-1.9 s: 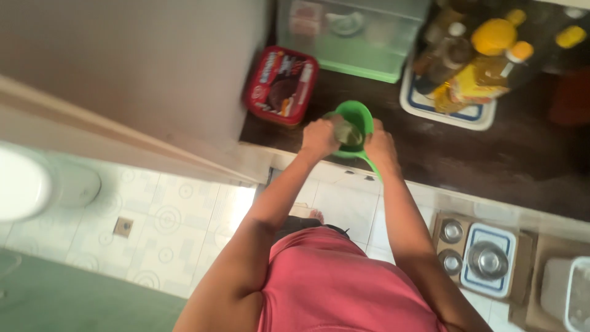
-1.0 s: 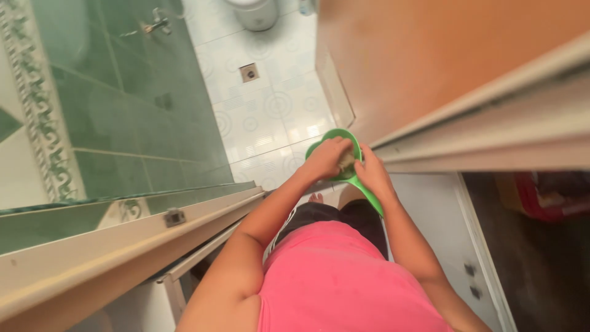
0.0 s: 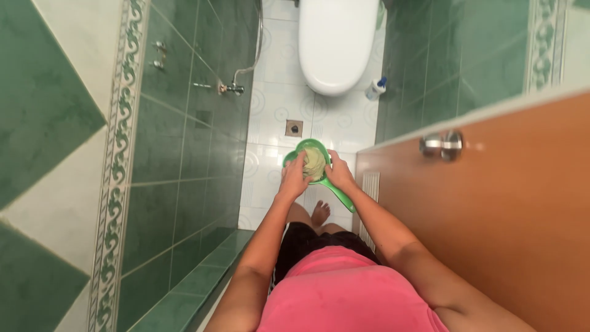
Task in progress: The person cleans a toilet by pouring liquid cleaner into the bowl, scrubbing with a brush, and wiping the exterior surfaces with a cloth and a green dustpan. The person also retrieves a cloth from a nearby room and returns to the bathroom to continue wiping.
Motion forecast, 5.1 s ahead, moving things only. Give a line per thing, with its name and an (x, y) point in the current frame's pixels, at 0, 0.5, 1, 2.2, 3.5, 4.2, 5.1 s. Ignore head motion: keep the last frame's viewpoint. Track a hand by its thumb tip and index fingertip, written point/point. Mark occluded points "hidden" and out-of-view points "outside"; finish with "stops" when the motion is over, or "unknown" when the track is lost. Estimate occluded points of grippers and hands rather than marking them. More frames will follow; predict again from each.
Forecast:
green heart-shaped water dipper: (311, 161) (317, 100) (339, 50) (344, 46) stops
pale yellow-green cloth: (313, 163) (317, 83) (340, 25) (341, 13) (341, 22) (344, 32) (350, 16)
left hand: (309, 178)/(305, 158) (311, 82)/(311, 78) (340, 27)/(337, 28) (327, 15)/(322, 19) (336, 4)/(341, 21) (345, 12)/(343, 18) outside
right hand: (327, 165)/(327, 150) (331, 94)/(333, 81) (354, 39)/(356, 29) (353, 1)/(353, 4) (347, 3)/(344, 12) (350, 33)/(343, 40) (347, 23)/(341, 25)

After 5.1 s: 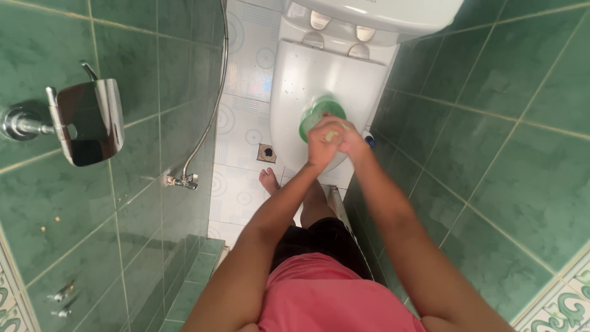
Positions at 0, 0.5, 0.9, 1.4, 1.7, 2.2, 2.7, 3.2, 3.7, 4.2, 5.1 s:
pale yellow-green cloth: (331, 136) (330, 141) (331, 131) (312, 156) (283, 208) (263, 189) (365, 121) (469, 75) outside outside outside
cleanser bottle with yellow cap: hidden hidden hidden outside outside outside outside outside (329, 9) (252, 92) (241, 103)
left hand: (336, 134)/(341, 131) (343, 160)/(345, 159) (324, 125)/(321, 119) (299, 172)/(292, 153) (283, 220)/(268, 180) (244, 213)/(238, 199) (378, 145)/(379, 129) outside (379, 19)/outside (281, 100)/(248, 79) (263, 107)/(231, 90)
right hand: (332, 117)/(323, 116) (319, 133)/(314, 136) (331, 108)/(320, 116) (324, 156)/(332, 147) (278, 210)/(276, 197) (290, 184)/(288, 164) (397, 93)/(372, 79) (515, 73)/(503, 46) outside (404, 32)/outside outside

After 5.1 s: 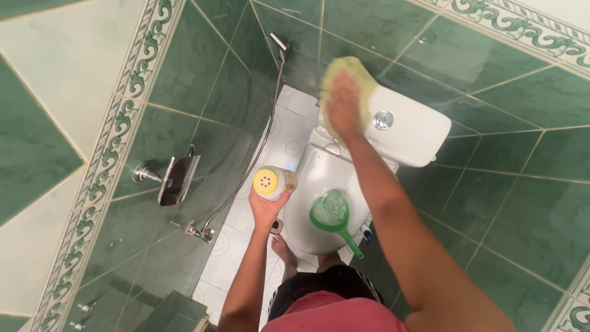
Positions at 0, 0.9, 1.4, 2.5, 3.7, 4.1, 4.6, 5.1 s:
pale yellow-green cloth: (346, 90) (346, 108) (351, 116) (439, 138) (321, 134) (397, 171) (320, 134) (300, 126)
cleanser bottle with yellow cap: (273, 183) (265, 188) (278, 180) (365, 101) (377, 100) stops
left hand: (291, 190)/(272, 175) (284, 195)/(264, 181) (295, 189)/(275, 173) (382, 116)/(360, 86) (280, 187)/(277, 178) (267, 183)/(269, 179) (278, 155)/(281, 152) (310, 126)/(315, 118)
right hand: (330, 103)/(338, 79) (331, 142)/(324, 116) (355, 157)/(344, 133) (424, 148)/(443, 121) (343, 130)/(330, 119) (416, 152)/(412, 136) (330, 124)/(321, 120) (293, 131)/(303, 110)

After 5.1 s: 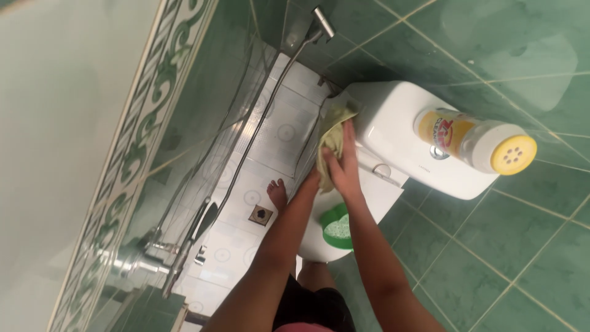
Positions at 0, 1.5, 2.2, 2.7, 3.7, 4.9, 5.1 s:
green heart-shaped water dipper: (339, 229) (339, 229) (339, 229) (339, 229) (339, 229) (285, 232) (283, 226)
pale yellow-green cloth: (333, 138) (352, 109) (339, 145) (342, 151) (390, 194) (348, 180) (327, 199)
left hand: (341, 135)/(344, 123) (355, 124)/(357, 117) (365, 166)/(357, 155) (357, 162)/(354, 152) (317, 236)/(314, 234) (299, 260)/(296, 253) (294, 257)/(291, 245)
right hand: (331, 153)/(347, 125) (381, 182)/(376, 177) (412, 220)/(408, 213) (414, 224)/(409, 219) (389, 210)/(392, 192) (344, 190)/(339, 170) (321, 209)/(310, 194)

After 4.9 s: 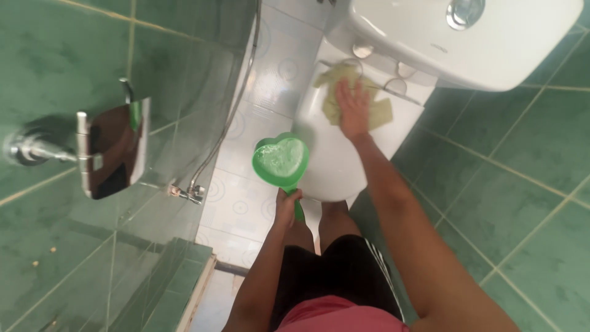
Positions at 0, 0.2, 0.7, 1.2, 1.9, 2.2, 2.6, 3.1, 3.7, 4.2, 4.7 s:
green heart-shaped water dipper: (281, 161) (275, 153) (280, 151) (308, 152) (531, 112) outside outside (588, 39) stops
pale yellow-green cloth: (351, 97) (328, 123) (342, 92) (375, 151) (383, 185) (402, 185) (409, 182) (412, 183) (385, 166) (369, 139) (319, 139)
left hand: (300, 191)/(296, 185) (292, 186)/(288, 175) (289, 189)/(287, 181) (304, 191)/(302, 182) (444, 160)/(448, 156) (498, 100)/(502, 101) (491, 75)/(479, 82) (360, 122)/(361, 113) (363, 185)/(362, 168) (279, 210)/(280, 205) (263, 215)/(265, 213)
right hand: (349, 111)/(340, 85) (323, 136)/(308, 118) (330, 100)/(322, 80) (367, 151)/(361, 136) (378, 177)/(381, 165) (413, 181)/(408, 163) (421, 182)/(417, 160) (435, 171)/(414, 168) (387, 160)/(388, 152) (357, 155)/(363, 131) (317, 146)/(314, 128)

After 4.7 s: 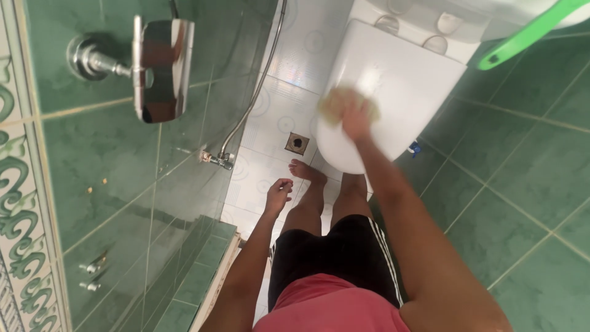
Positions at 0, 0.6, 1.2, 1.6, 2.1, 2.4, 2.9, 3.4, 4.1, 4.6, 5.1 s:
pale yellow-green cloth: (348, 107) (364, 157) (441, 140) (492, 137) (448, 72) (504, 34) outside hidden hidden outside (483, 76)
left hand: (290, 185)/(292, 183) (306, 173)/(307, 170) (419, 191)/(411, 105) (450, 149)/(435, 109) (400, 105)/(398, 76) (483, 73)/(515, 9) outside outside outside outside (424, 64)/(410, 66)
right hand: (346, 115)/(343, 95) (367, 163)/(356, 153) (455, 165)/(463, 144) outside (554, 47)/outside (585, 12)/outside outside outside outside outside outside

